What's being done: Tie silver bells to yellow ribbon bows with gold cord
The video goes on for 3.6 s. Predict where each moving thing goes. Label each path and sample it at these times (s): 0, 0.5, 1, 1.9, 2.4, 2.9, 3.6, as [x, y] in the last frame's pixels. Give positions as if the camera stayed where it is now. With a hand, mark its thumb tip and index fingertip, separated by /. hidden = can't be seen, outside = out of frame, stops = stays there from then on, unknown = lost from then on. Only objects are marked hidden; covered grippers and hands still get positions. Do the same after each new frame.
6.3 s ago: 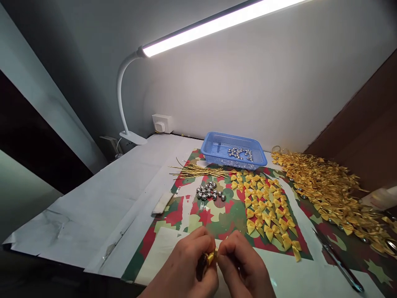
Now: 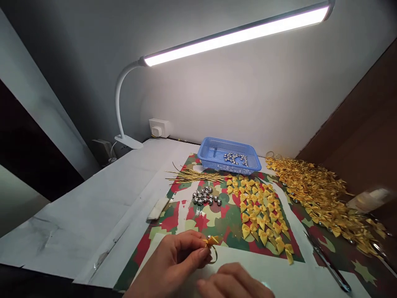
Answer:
yellow ribbon bow with gold cord loop and bell: [212, 243] [210, 254] [213, 252] [213, 240] [208, 240] [215, 253] [209, 257]
sewing needle with thread: hidden hidden hidden hidden hidden [229, 227] [298, 226]
left hand: [214, 248]/[214, 267] [210, 249]/[207, 272] [213, 248]/[208, 268] [213, 255]/[211, 279] [205, 257]/[198, 277] [220, 254]/[215, 272] [210, 244]/[199, 259]

